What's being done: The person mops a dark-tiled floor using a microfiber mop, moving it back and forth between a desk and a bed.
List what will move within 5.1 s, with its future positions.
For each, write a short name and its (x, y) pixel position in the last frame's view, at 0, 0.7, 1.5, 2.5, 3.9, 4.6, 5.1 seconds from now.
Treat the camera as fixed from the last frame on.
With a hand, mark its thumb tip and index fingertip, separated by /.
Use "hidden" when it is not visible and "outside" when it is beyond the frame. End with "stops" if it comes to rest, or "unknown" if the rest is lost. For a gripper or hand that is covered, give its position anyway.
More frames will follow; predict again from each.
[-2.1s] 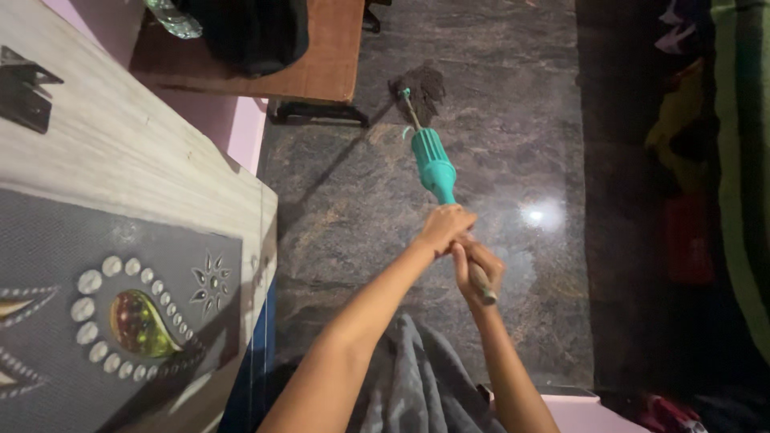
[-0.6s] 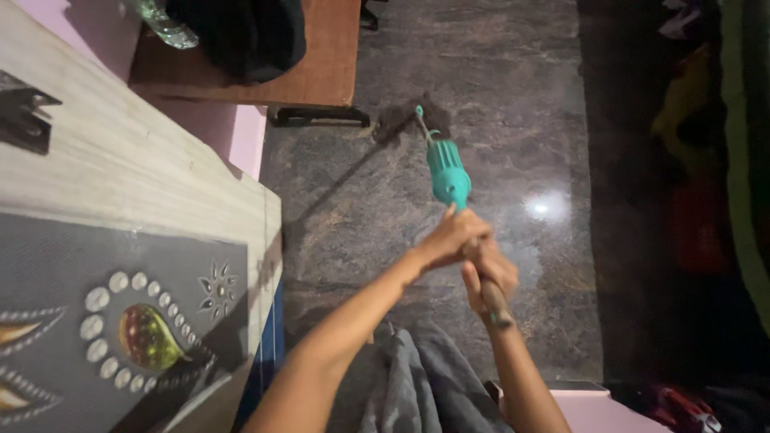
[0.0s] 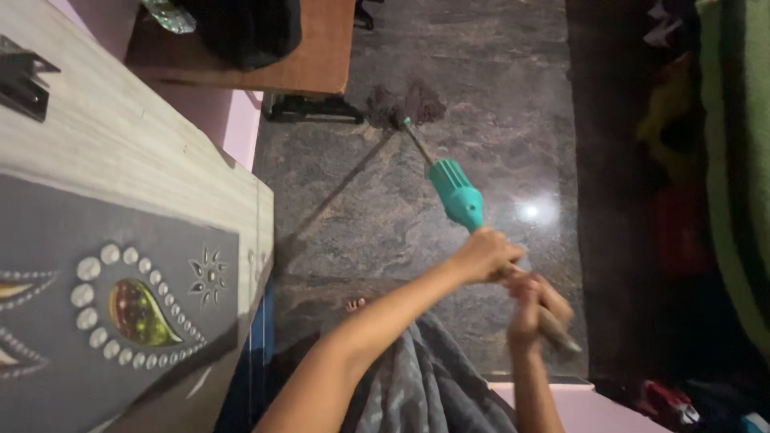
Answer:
string mop with teal wringer: (460, 200) (493, 289) (412, 169) (457, 324) (376, 175) (506, 310) (399, 208)
left hand: (513, 272)/(511, 263) (628, 375)/(605, 372) (499, 206)/(493, 206) (552, 419)/(549, 405) (454, 220)/(438, 223) (632, 401)/(628, 386) (475, 259)/(464, 260)
right hand: (534, 281)/(517, 287) outside (538, 202)/(523, 226) outside (451, 228)/(445, 241) outside (505, 275)/(493, 289)

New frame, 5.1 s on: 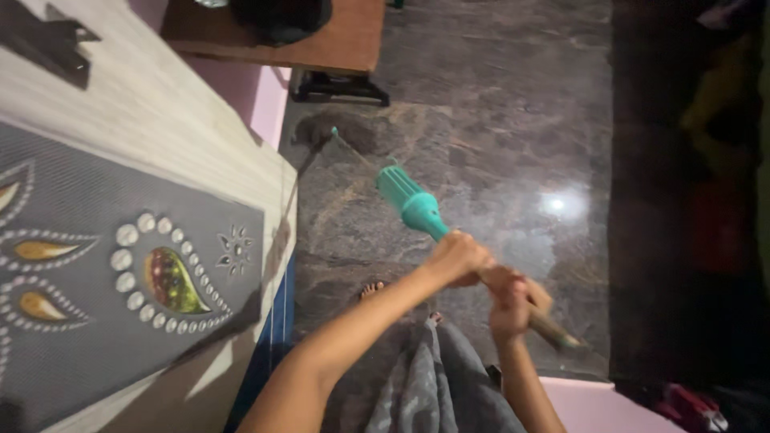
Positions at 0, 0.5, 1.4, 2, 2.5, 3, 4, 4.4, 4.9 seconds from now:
string mop with teal wringer: (416, 207) (396, 194) (462, 328) (401, 184) (440, 212) (538, 339) (457, 179) (508, 263) (559, 378)
left hand: (492, 262)/(480, 262) (473, 239)/(461, 242) (560, 424)/(539, 406) (460, 238)/(440, 240) (524, 267)/(499, 268) outside (526, 230)/(510, 233) (594, 336)/(584, 336) outside
right hand: (522, 285)/(508, 297) (485, 255)/(479, 273) outside (430, 265)/(437, 277) (502, 301)/(502, 298) outside (520, 245)/(513, 259) (618, 382)/(600, 368) outside

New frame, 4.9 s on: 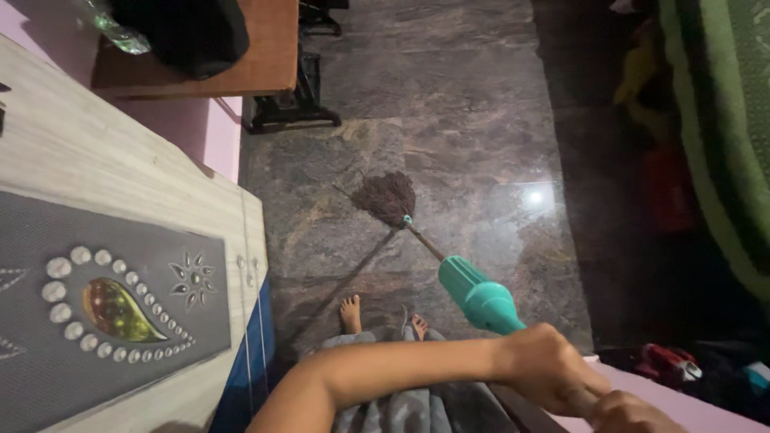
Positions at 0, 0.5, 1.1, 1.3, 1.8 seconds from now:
string mop with teal wringer: (484, 301) (427, 151) (398, 40) (393, 42) (464, 130)
left hand: (596, 409)/(598, 396) (484, 220)/(475, 213) (431, 102)/(426, 100) (424, 108)/(420, 105) (531, 202)/(529, 195)
right hand: (620, 432)/(615, 432) (475, 214)/(473, 231) (419, 70)/(417, 75) (410, 81)/(410, 80) (541, 190)/(533, 184)

